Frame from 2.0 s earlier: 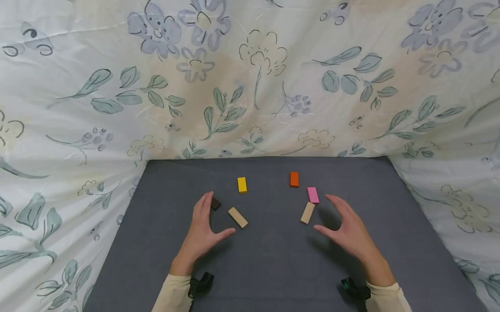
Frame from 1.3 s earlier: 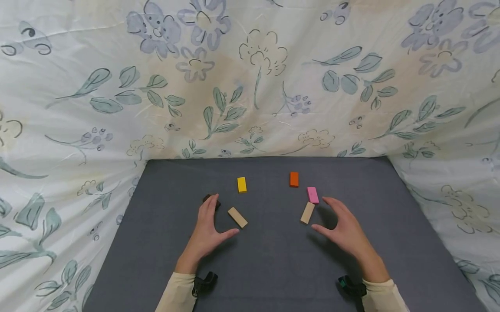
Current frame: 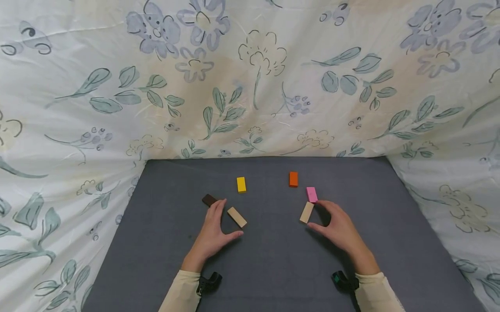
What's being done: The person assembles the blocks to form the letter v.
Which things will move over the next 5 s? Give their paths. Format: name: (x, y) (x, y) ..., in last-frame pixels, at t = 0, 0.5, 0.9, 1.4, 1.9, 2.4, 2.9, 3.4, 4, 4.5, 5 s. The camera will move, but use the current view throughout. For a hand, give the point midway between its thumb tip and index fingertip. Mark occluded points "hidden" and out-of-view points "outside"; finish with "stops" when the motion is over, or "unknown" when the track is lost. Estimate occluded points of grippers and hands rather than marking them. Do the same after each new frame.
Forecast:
left hand: (235, 216) (237, 217) (237, 217) (238, 218) (238, 218) (238, 217) (237, 216) (238, 216) (240, 218) (243, 218) (246, 219)

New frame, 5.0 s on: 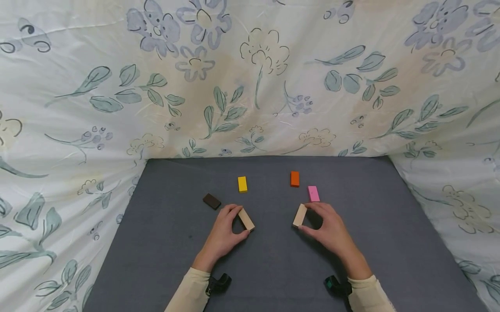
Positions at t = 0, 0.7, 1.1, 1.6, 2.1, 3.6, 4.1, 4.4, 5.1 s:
plain wooden block: (246, 219) (249, 221) (252, 221) (256, 223) (259, 225) (263, 228) stops
plain wooden block: (300, 216) (294, 218) (291, 219) (286, 220) (282, 223) (278, 228) stops
left hand: (247, 219) (251, 221) (254, 222) (257, 223) (261, 225) (264, 229) stops
right hand: (305, 218) (299, 221) (295, 222) (291, 224) (286, 226) (281, 231) stops

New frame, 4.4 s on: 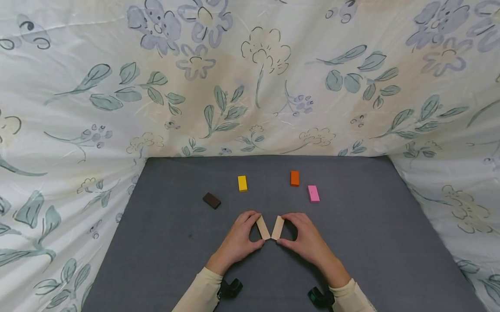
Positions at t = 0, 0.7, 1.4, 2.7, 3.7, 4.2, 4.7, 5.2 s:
left hand: (264, 228) (265, 228) (282, 248) (286, 251) stops
right hand: (281, 231) (281, 230) (284, 229) (287, 226) (306, 211) (314, 204) (316, 200) (318, 196)

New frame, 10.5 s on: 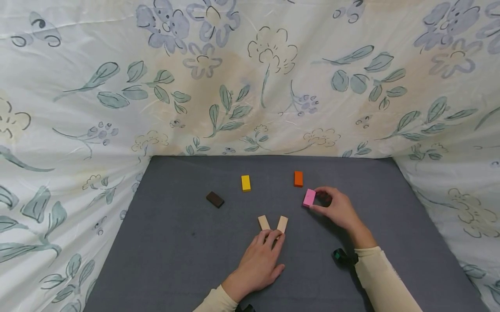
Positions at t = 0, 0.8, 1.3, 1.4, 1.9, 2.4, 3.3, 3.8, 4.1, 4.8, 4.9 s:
pink block: (309, 198) (303, 201) (301, 202) (300, 202) (298, 203) (295, 204) (290, 206) (288, 207) stops
right hand: (315, 199) (310, 202) (307, 203) (307, 204) (304, 205) (301, 206) (296, 208) (293, 210) stops

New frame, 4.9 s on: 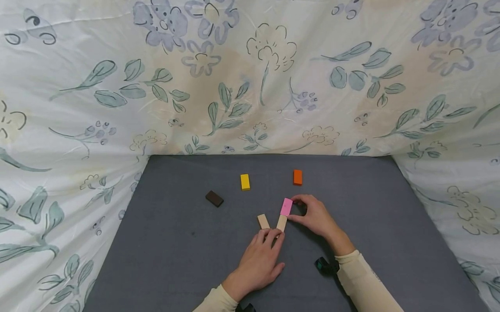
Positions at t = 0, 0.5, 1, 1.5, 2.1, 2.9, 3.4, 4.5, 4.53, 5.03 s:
right hand: (291, 209) (292, 210) (291, 210) (292, 209) (297, 203) (308, 192) (309, 189) (308, 184) stops

